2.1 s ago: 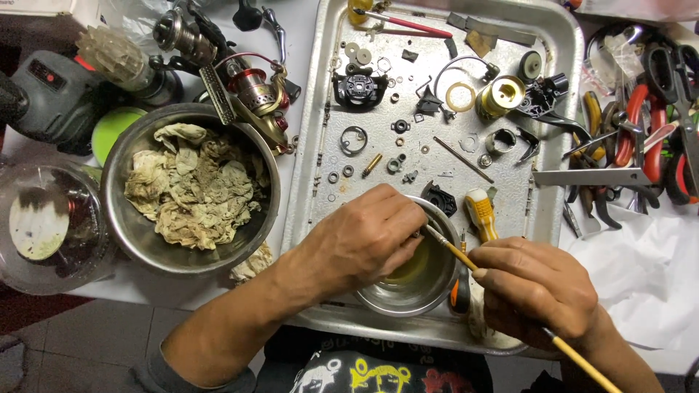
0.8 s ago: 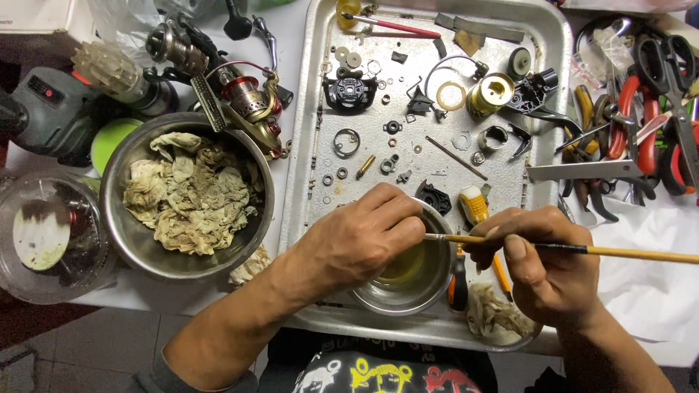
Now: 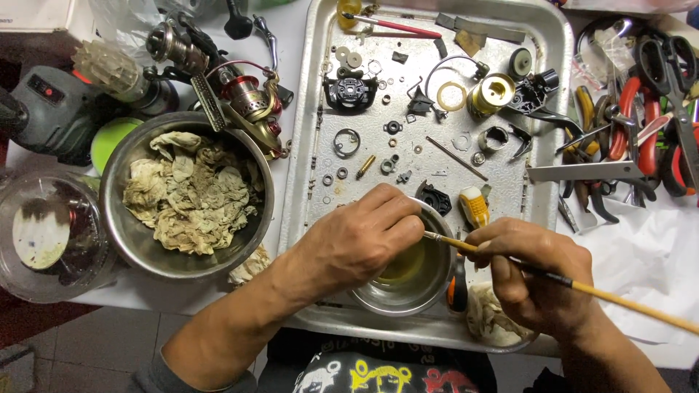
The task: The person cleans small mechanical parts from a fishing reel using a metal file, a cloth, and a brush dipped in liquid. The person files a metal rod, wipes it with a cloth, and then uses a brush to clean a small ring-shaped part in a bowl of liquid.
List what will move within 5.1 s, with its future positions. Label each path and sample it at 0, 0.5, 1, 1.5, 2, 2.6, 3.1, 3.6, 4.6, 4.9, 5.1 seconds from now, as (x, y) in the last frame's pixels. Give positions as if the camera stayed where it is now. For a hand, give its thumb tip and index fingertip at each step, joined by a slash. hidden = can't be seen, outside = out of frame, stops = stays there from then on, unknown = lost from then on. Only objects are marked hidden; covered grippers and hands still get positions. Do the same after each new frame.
long yellow-handled paintbrush: (557, 279) (556, 287) (558, 224) (566, 264) (563, 267) (561, 270) (561, 279) (575, 267) (559, 290) (538, 316) (553, 317)
left hand: (415, 224)/(405, 233) (417, 230)/(407, 232) (424, 248)/(415, 235) (421, 250)/(429, 224) (419, 250)/(424, 220) (421, 252)/(427, 221) (421, 251)/(424, 223) (423, 255)/(424, 227) (426, 244)/(419, 227) (420, 242)/(414, 220) (418, 258)/(417, 230)
right hand: (498, 259)/(487, 253) (500, 262)/(488, 258) (534, 224)/(518, 223) (544, 262)/(521, 252) (542, 266)/(513, 253) (546, 265)/(516, 252) (547, 283)/(516, 260) (558, 264)/(529, 254) (506, 271)/(498, 260) (488, 309)/(490, 270) (508, 298)/(496, 283)

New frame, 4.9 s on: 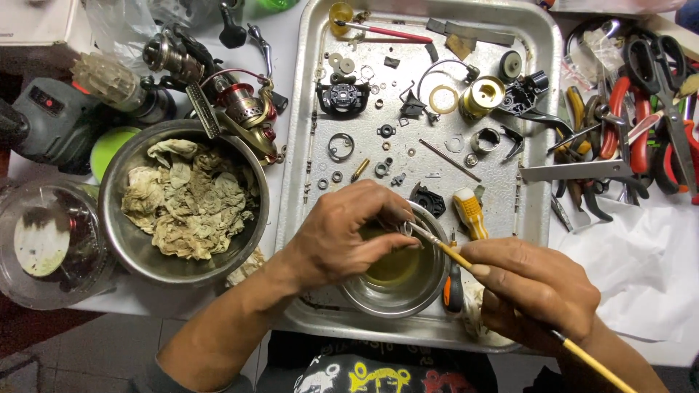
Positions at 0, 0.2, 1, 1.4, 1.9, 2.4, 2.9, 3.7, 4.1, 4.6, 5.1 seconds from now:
long yellow-handled paintbrush: (526, 313) (541, 314) (526, 311) (557, 247) (556, 246) (551, 262) (553, 260) (549, 278) (548, 304) (558, 286) (566, 253)
left hand: (413, 243)/(406, 221) (410, 259)/(409, 231) (416, 241)/(404, 226) (419, 246)/(406, 236) (413, 239)/(414, 217) (411, 240)/(414, 217) (415, 248)/(414, 225) (415, 249)/(419, 223) (415, 255)/(423, 224) (410, 244)/(420, 217) (388, 264)/(379, 242)
right hand: (479, 308)/(480, 269) (497, 297)/(485, 282) (480, 293)/(473, 266) (507, 238)/(490, 241) (542, 237)/(519, 234) (527, 251)/(501, 247) (540, 258)/(507, 244) (521, 261)/(503, 256) (508, 286)/(489, 273) (526, 271)/(498, 260) (554, 238)/(528, 231)

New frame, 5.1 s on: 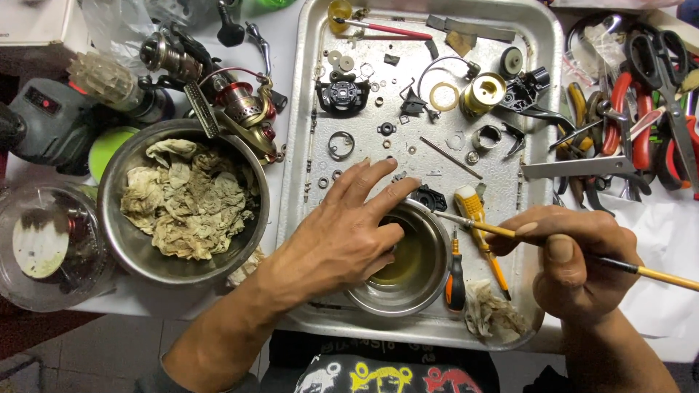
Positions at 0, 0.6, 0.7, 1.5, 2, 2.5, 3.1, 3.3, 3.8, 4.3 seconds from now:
long yellow-handled paintbrush: (570, 251) (564, 258) (560, 258) (537, 298) (532, 309) (532, 313) (534, 306) (532, 306) (527, 294) (529, 290)
small metal ring: hidden hidden hidden (393, 251) (392, 251) (391, 252) (388, 247) (393, 236) stops
left hand: (390, 264)/(380, 241) (390, 251)/(377, 253) (391, 247)/(379, 253) (387, 243)/(380, 251) (390, 242)/(380, 249) (389, 240)/(381, 247) (387, 237)/(401, 217) (381, 230)/(405, 199) (394, 226)/(411, 145) (395, 223)/(413, 145)
right hand: (558, 237)/(531, 229) (532, 244)/(507, 242) (496, 251)/(480, 251) (447, 269)/(440, 259) (442, 278)/(436, 265) (443, 281)/(436, 265) (445, 277)/(436, 266) (440, 277)/(431, 265) (447, 263)/(435, 255) (452, 260)/(440, 252)

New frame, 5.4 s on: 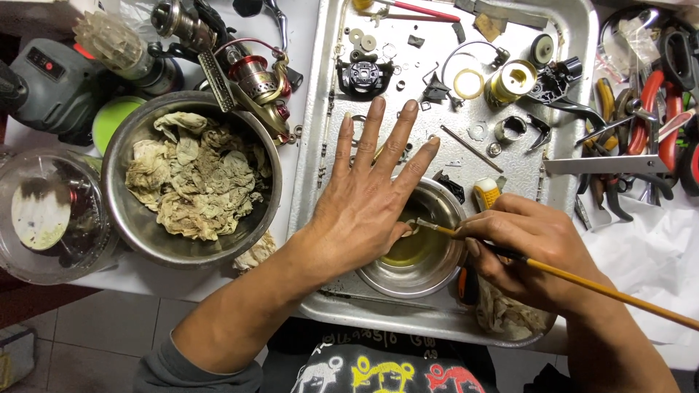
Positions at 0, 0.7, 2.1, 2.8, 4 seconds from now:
long yellow-handled paintbrush: (557, 273) (561, 272) (575, 272) (582, 273) (587, 287)
small steel bowl of cleaning liquid: (411, 238) (411, 239) (399, 264) stops
left hand: (414, 230)/(436, 136) (415, 229)/(439, 138) (418, 223)/(420, 221) (406, 253)/(386, 242) (417, 239)/(403, 228)
right hand: (476, 241)/(463, 234) (476, 243)/(468, 238) (493, 248)/(477, 245) (494, 255)/(477, 249) (531, 267)/(502, 267)

